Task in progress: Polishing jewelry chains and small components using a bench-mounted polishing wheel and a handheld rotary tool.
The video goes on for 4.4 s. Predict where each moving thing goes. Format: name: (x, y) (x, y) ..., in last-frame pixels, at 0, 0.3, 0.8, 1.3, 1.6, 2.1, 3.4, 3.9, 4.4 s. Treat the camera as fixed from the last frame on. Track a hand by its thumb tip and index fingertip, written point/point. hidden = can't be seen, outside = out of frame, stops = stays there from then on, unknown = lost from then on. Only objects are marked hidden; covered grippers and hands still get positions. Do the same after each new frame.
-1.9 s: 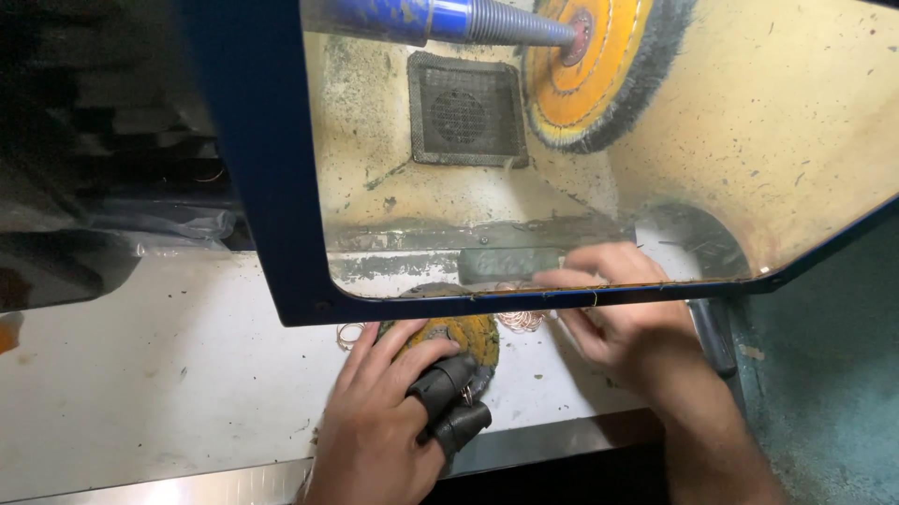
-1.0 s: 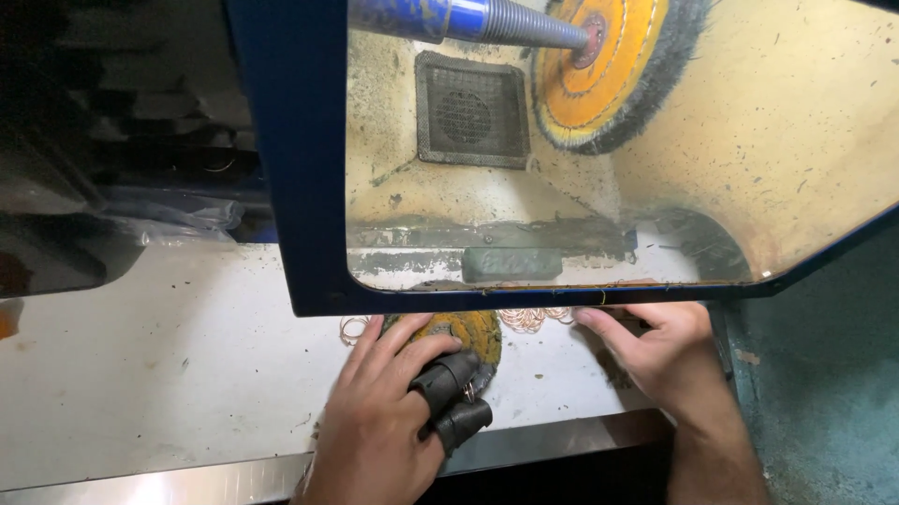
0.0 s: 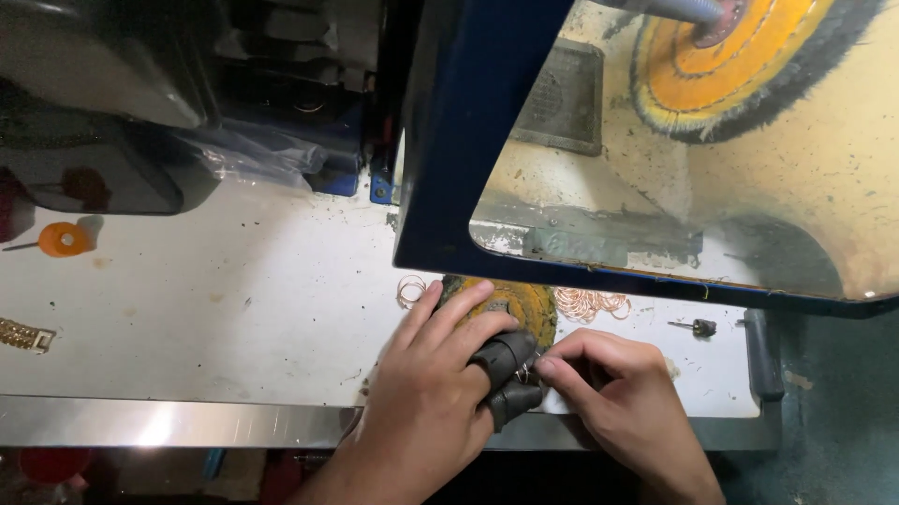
small bunch of gold rings: (524, 373) (526, 370) (525, 370) (524, 371) (524, 370) (525, 373) (529, 377) (539, 369) (507, 368)
left hand: (487, 392)/(498, 378) (492, 388)/(506, 370) (492, 389)/(502, 373) (493, 387)/(505, 367) (496, 383)/(508, 365) (481, 393)/(502, 374) (493, 402)/(501, 388) (531, 386)/(535, 359) (489, 374)/(504, 348)
right hand: (540, 364)/(545, 380) (540, 364)/(544, 383) (535, 369)/(539, 378) (536, 362)/(541, 386) (535, 367)/(536, 388) (538, 390)/(526, 378) (550, 386)/(565, 380) unknown

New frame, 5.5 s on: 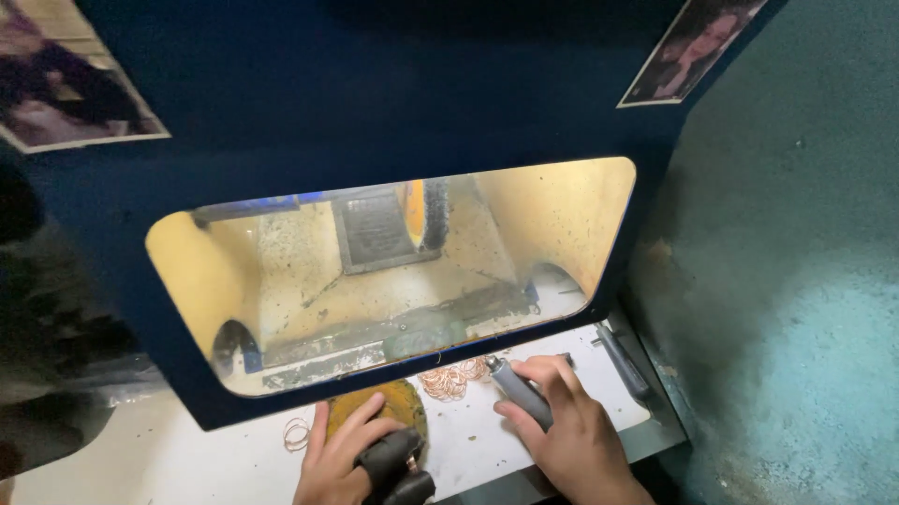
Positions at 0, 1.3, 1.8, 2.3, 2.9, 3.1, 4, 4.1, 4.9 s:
handheld rotary tool: (523, 393) (462, 438) stops
left hand: (417, 473)/(408, 458) (392, 480)/(407, 444) (377, 484)/(402, 452) (381, 494)/(401, 463) (388, 481)/(406, 446) (390, 476)/(406, 445) (391, 485)/(406, 450) (389, 483)/(405, 451) (373, 492)/(406, 452)
right hand: (504, 414)/(520, 368) (446, 463)/(447, 425) stops

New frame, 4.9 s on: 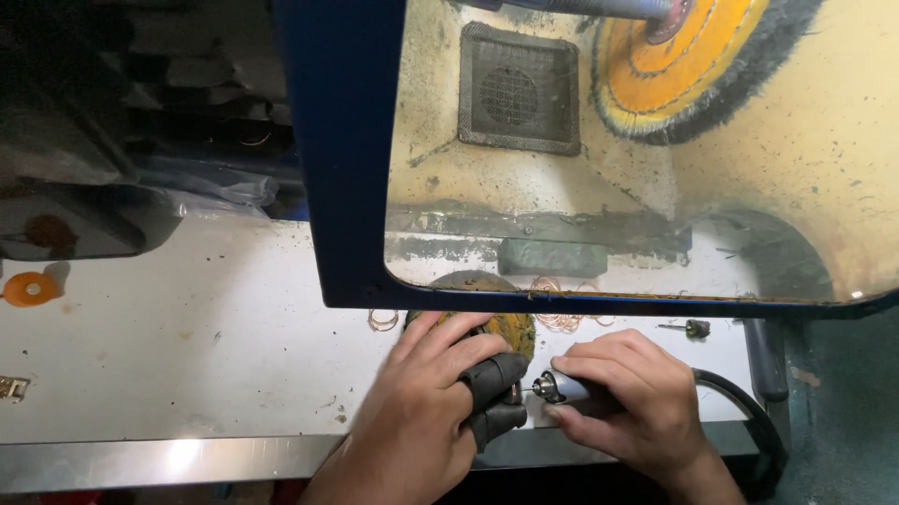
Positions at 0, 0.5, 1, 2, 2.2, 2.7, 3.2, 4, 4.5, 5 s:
handheld rotary tool: (570, 389) (570, 385) (570, 389) (571, 391) (567, 385) (569, 391) (640, 376) (620, 377) hidden hidden
small bunch of gold rings: (515, 393) (514, 392) (514, 392) (515, 395) (515, 392) (516, 396) (515, 396) (378, 312) stops
left hand: (461, 407)/(512, 380) (462, 410)/(506, 383) (471, 402)/(512, 377) (477, 404)/(512, 378) (472, 405)/(506, 381) (471, 407)/(506, 380) (495, 413)/(515, 384) (366, 362)/(345, 322) (358, 360)/(334, 300) (344, 377)/(334, 301)
right hand: (547, 408)/(555, 364) (546, 405)/(554, 363) (546, 406)/(555, 365) (547, 409)/(556, 365) (545, 402)/(554, 363) (546, 410)/(555, 367) (599, 391)/(635, 355) (585, 409)/(615, 382) unknown

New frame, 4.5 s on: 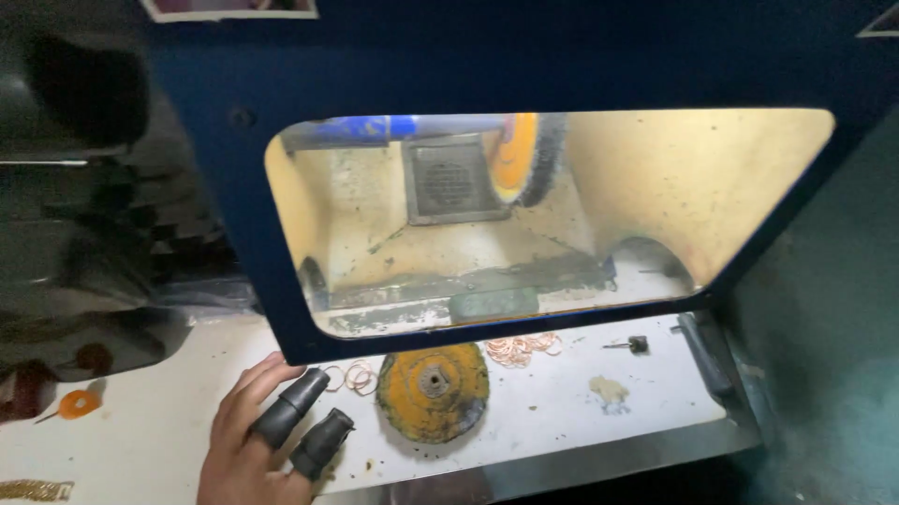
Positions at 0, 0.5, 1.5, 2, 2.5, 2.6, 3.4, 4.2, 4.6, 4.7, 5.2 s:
small bunch of gold rings: (545, 342) (545, 342) (559, 350) (449, 405) (447, 400) (451, 399) (457, 387) (446, 390) (453, 390) (453, 389) (447, 409)
left hand: (336, 423)/(310, 374) (327, 440)/(313, 376) (335, 430)/(317, 395) (331, 435)/(311, 395) (331, 433)/(313, 399) (330, 434)/(314, 399) (333, 435)/(318, 401) (340, 439)/(322, 399) stops

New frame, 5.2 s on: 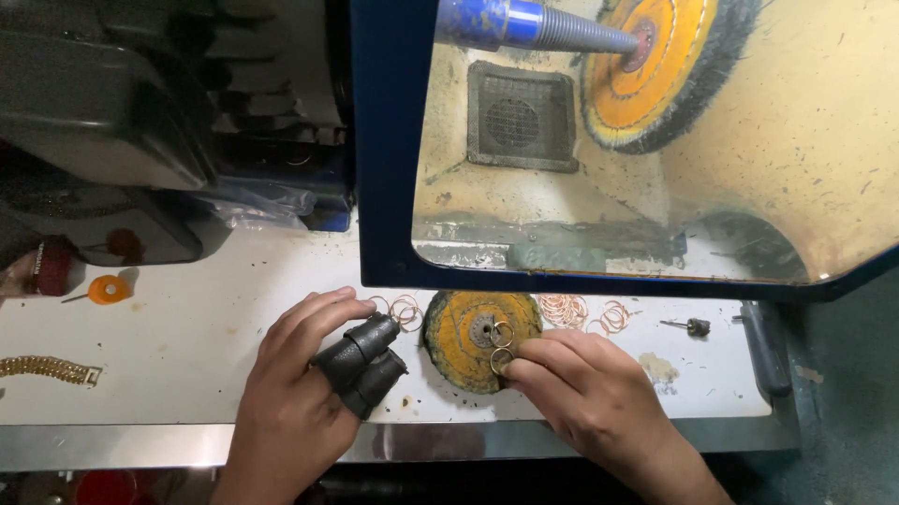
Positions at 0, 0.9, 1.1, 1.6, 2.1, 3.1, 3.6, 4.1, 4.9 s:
small bunch of gold rings: (501, 355) (506, 359) (512, 358) (509, 348) (527, 367) (519, 370) (514, 382) stops
left hand: (389, 369)/(376, 322) (442, 402)/(478, 333) (514, 406)/(504, 361) (486, 391)/(499, 364) (490, 396)/(494, 368) (480, 399)/(495, 367) (479, 394)/(495, 366) (487, 385)/(491, 370) (478, 394)/(485, 384)
right hand: (517, 371)/(512, 365) (498, 373)/(540, 357) (505, 367)/(547, 359) (525, 337)/(513, 316) (531, 356)/(540, 347) (541, 368)/(527, 358) (524, 382)/(528, 396) (518, 369)/(528, 387) (518, 393)/(512, 383)

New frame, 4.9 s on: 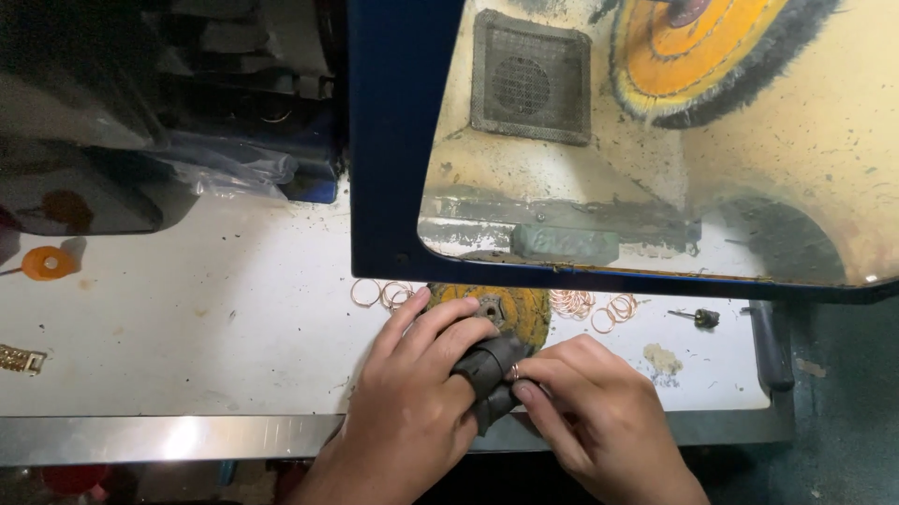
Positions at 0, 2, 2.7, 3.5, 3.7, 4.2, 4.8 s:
handheld rotary tool: hidden hidden (634, 316) (620, 372) (589, 371) stops
small bunch of gold rings: (514, 373) (502, 402) (559, 324) (527, 369) stops
left hand: (480, 386)/(488, 376) (510, 417)/(504, 358) (572, 342)/(550, 316) (504, 389)/(526, 351) (488, 395)/(534, 350) (491, 394)/(518, 363) (483, 397)/(521, 359)
right hand: (524, 387)/(516, 376) (580, 469)/(578, 443) (616, 321)/(643, 295) (600, 387)/(623, 351) (563, 386)/(583, 347) (556, 388)/(577, 350) (565, 383)/(582, 348)

